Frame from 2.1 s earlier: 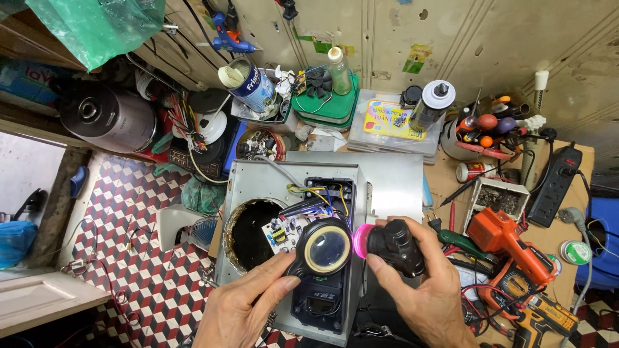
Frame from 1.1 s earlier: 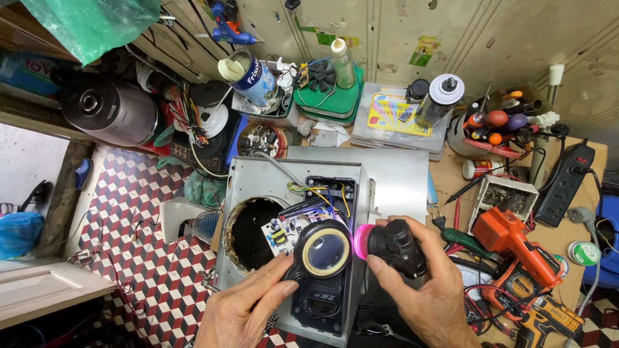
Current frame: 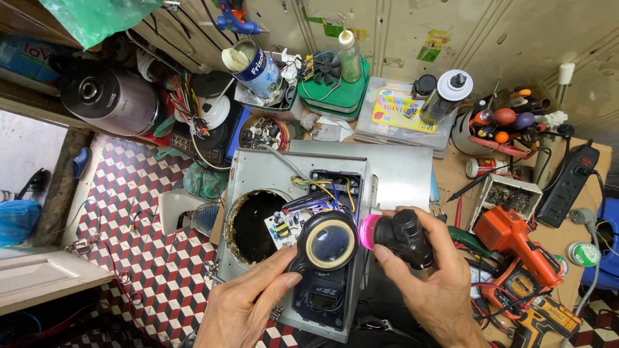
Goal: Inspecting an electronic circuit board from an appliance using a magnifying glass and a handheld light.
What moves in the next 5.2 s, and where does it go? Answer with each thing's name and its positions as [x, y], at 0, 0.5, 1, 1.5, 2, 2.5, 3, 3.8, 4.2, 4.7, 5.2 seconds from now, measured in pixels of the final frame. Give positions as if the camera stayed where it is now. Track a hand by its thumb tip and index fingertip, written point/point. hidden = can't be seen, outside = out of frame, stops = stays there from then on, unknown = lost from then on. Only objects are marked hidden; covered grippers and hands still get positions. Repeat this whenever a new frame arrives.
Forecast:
black magnifying glass with cream ring: [329, 244] [329, 242] [326, 242] [326, 247] [324, 252] stops
left hand: [291, 278]/[289, 251] [291, 279]/[289, 252] [291, 278]/[290, 252] [288, 282]/[288, 254] [285, 287]/[285, 258] stops
right hand: [378, 251]/[403, 212] [379, 251]/[402, 212] [379, 251]/[401, 213] [379, 250]/[400, 211] [376, 252]/[395, 211] [373, 255]/[391, 214] [372, 254]/[389, 214] [373, 253]/[392, 213] [373, 252]/[390, 212] [371, 252]/[389, 212] [375, 249]/[395, 211]

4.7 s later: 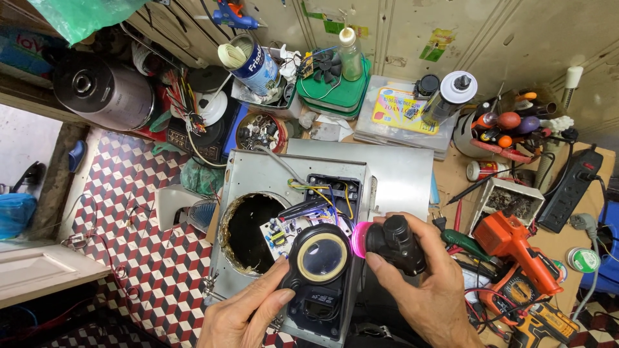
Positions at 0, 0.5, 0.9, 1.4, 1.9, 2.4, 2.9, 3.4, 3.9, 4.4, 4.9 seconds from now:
black flashlight with pink rim: [390, 243] [395, 240] [396, 240] [399, 240] [404, 240] [405, 247] stops
right hand: [373, 260]/[392, 219] [376, 258]/[398, 218] [376, 257]/[399, 217] [381, 255]/[399, 218] [387, 254]/[404, 217] [386, 262]/[407, 221] stops

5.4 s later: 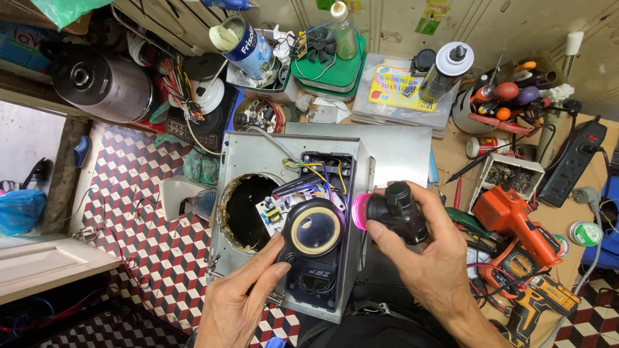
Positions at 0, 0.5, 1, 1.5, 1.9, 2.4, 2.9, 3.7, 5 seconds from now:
black magnifying glass with cream ring: [314, 230] [313, 230] [314, 231] [313, 230] [314, 231] [313, 228] [315, 226] [240, 202] [320, 233]
black flashlight with pink rim: [391, 212] [389, 209] [390, 201] [387, 202] [387, 203] [388, 200] [409, 193] [439, 194] [377, 211]
left hand: [281, 269]/[280, 241] [281, 268]/[278, 239] [280, 270]/[279, 241] [280, 270]/[279, 241] [282, 271]/[281, 243] [281, 268]/[278, 238] [285, 267]/[280, 237] [218, 256]/[220, 229] [288, 273]/[285, 243]
right hand: [374, 228]/[392, 188] [371, 223]/[389, 186] [374, 214]/[389, 181] [371, 216]/[387, 183] [370, 217]/[385, 183] [376, 210]/[384, 182] [400, 205]/[404, 180] [420, 209]/[429, 186] [355, 231]/[363, 196]

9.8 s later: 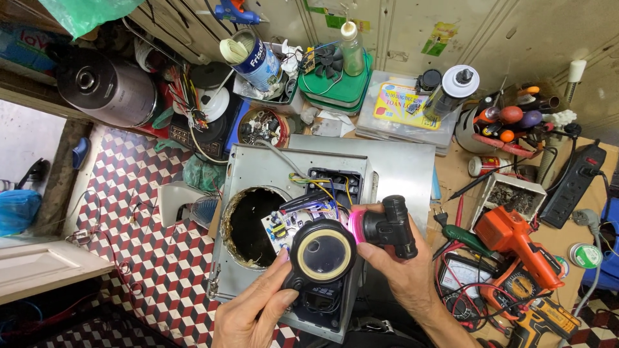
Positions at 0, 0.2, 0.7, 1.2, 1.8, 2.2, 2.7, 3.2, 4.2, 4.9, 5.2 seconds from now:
right hand: [362, 247]/[369, 212] [362, 248]/[369, 212] [363, 247]/[368, 212] [363, 245]/[369, 210] [361, 243]/[365, 209] [362, 242]/[371, 208] [364, 242]/[372, 208] [368, 241]/[377, 209] [370, 243]/[379, 211] [372, 246]/[381, 216] [371, 248]/[378, 217]

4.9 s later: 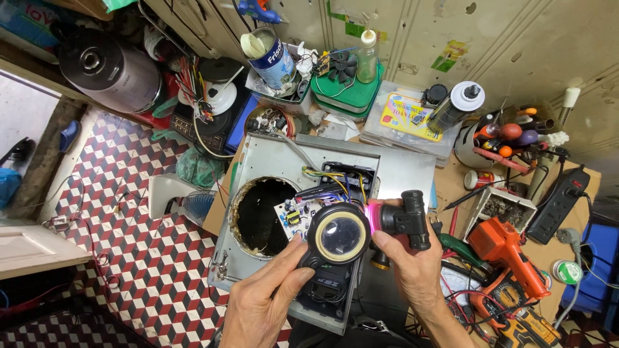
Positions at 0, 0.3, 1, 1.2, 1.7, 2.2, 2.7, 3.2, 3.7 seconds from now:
black magnifying glass with cream ring: [340, 235] [340, 233] [258, 207] [267, 207] [277, 216] [274, 211] [271, 209] [274, 209] [279, 203]
black flashlight with pink rim: [399, 219] [399, 222] [392, 238] [389, 238] [386, 229] [388, 242] [379, 255] [381, 252] [400, 239]
left hand: [305, 271]/[304, 244] [307, 270]/[306, 244] [238, 257]/[235, 238] [245, 255]/[242, 237] [257, 260]/[255, 241] [251, 258]/[248, 234] [250, 254]/[248, 231] [251, 254]/[251, 233] [253, 259]/[254, 238]
right hand: [378, 237]/[388, 210] [379, 238]/[386, 210] [365, 254]/[385, 221] [361, 254]/[384, 219] [357, 245]/[379, 213] [358, 257]/[383, 221] [351, 272]/[375, 228] [352, 268]/[378, 225] [373, 257]/[399, 217]

